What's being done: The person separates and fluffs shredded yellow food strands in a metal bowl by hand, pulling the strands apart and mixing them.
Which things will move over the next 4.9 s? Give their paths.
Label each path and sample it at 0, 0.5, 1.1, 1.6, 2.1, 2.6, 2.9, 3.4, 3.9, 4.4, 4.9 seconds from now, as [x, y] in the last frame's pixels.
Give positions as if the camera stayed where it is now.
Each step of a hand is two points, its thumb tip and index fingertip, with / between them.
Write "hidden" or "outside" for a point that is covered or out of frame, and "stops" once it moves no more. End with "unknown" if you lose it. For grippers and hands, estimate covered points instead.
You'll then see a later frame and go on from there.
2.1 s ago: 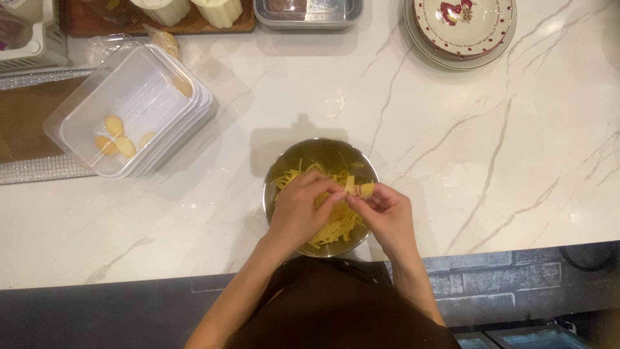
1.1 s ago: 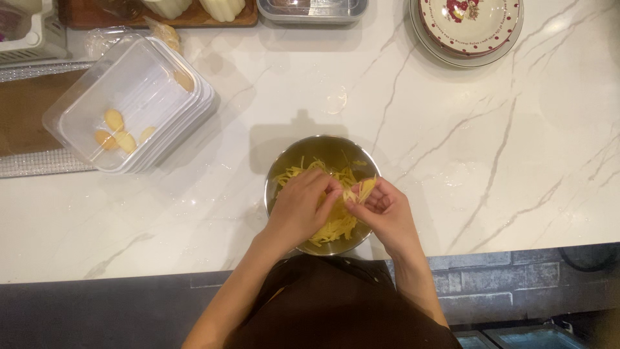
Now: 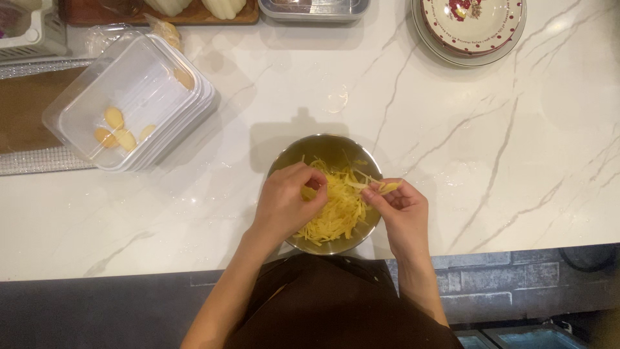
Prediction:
yellow food piece: [382, 187] [387, 193] [360, 194] [358, 192] [371, 191] [354, 193] [375, 189] [348, 184] [335, 187] stops
left hand: [323, 189]/[321, 185] [307, 178]/[304, 177] [351, 195]/[343, 194] [341, 196]/[335, 197] [309, 188]/[305, 183] [340, 194]/[338, 190] [307, 177]/[308, 177] [349, 198]/[337, 184] [334, 194]/[323, 193] stops
right hand: [368, 193]/[372, 185] [372, 195]/[374, 189] [353, 203]/[352, 194] [355, 200]/[354, 195] [365, 196]/[363, 190] [353, 199]/[350, 193] [367, 190]/[363, 184] [349, 199]/[353, 169] [343, 199]/[349, 187] [347, 198]/[354, 182] [339, 204]/[336, 200]

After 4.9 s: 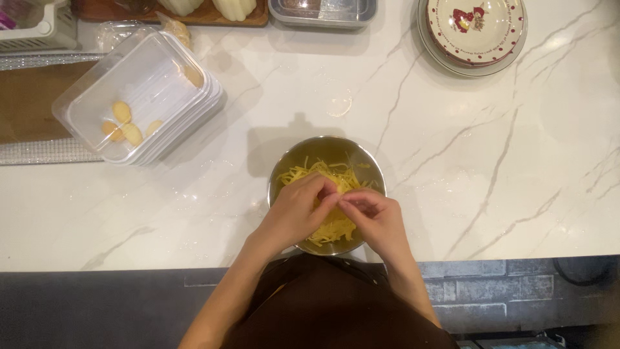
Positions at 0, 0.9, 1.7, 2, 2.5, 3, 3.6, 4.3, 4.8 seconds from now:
left hand: [336, 197]/[329, 197] [337, 199]/[326, 196] [334, 198]/[326, 196] [336, 199]/[328, 196] [336, 201]/[330, 199] [320, 205]/[313, 203] [348, 209]/[342, 192] [321, 183]/[318, 178] [329, 211]/[335, 185]
right hand: [342, 205]/[339, 201] [346, 202]/[346, 199] [339, 207]/[337, 199] [343, 206]/[342, 201] [343, 206]/[344, 201] [354, 202]/[354, 198] [360, 207]/[357, 195] [358, 203]/[362, 194] [372, 196]/[357, 170]

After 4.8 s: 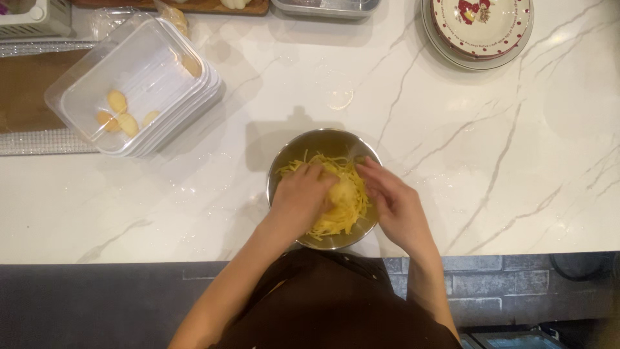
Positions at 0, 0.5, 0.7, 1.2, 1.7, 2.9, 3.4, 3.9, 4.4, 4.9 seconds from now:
pile of shredded yellow strands: [331, 196] [332, 197] [332, 194] [328, 191] [330, 193] [329, 192] [331, 190] [335, 184] [336, 183] [337, 191]
left hand: [329, 206]/[335, 180] [348, 179]/[327, 168] [333, 180]/[331, 171] [316, 205]/[329, 174] [330, 185]/[342, 155] [338, 183]/[340, 167] [329, 207]/[319, 149] [316, 199]/[318, 158] [325, 175]/[334, 148] [336, 171]/[332, 169]
right hand: [373, 191]/[359, 165] [363, 199]/[362, 180] [345, 218]/[343, 200] [351, 201]/[348, 186] [360, 197]/[360, 180] [348, 194]/[348, 168] [355, 194]/[352, 175] [357, 178]/[353, 166] [345, 190]/[342, 170] [365, 188]/[360, 173]

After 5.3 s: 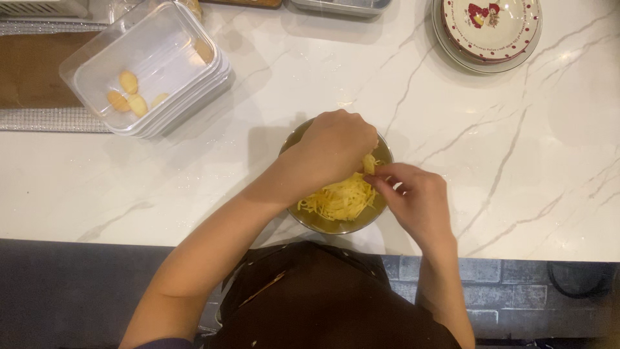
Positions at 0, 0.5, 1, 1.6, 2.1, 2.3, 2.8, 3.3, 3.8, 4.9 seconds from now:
pile of shredded yellow strands: [340, 187] [341, 187] [342, 181] [343, 181] [342, 181] [339, 182] [340, 184] [338, 185] [337, 178] [335, 170]
left hand: [356, 157]/[357, 151] [359, 165]/[349, 157] [336, 200]/[333, 140] [319, 202]/[328, 154] [344, 183]/[343, 157] [332, 174]/[355, 136] [338, 155]/[332, 161] [345, 152]/[351, 150] [315, 167]/[317, 165] [329, 187]/[325, 179]
right hand: [373, 179]/[375, 170] [379, 177]/[377, 164] [368, 155]/[364, 144] [363, 179]/[364, 169] [346, 195]/[352, 198] [362, 188]/[368, 176] [377, 181]/[375, 171] [366, 185]/[368, 162] [360, 189]/[360, 171] [335, 184]/[335, 171]

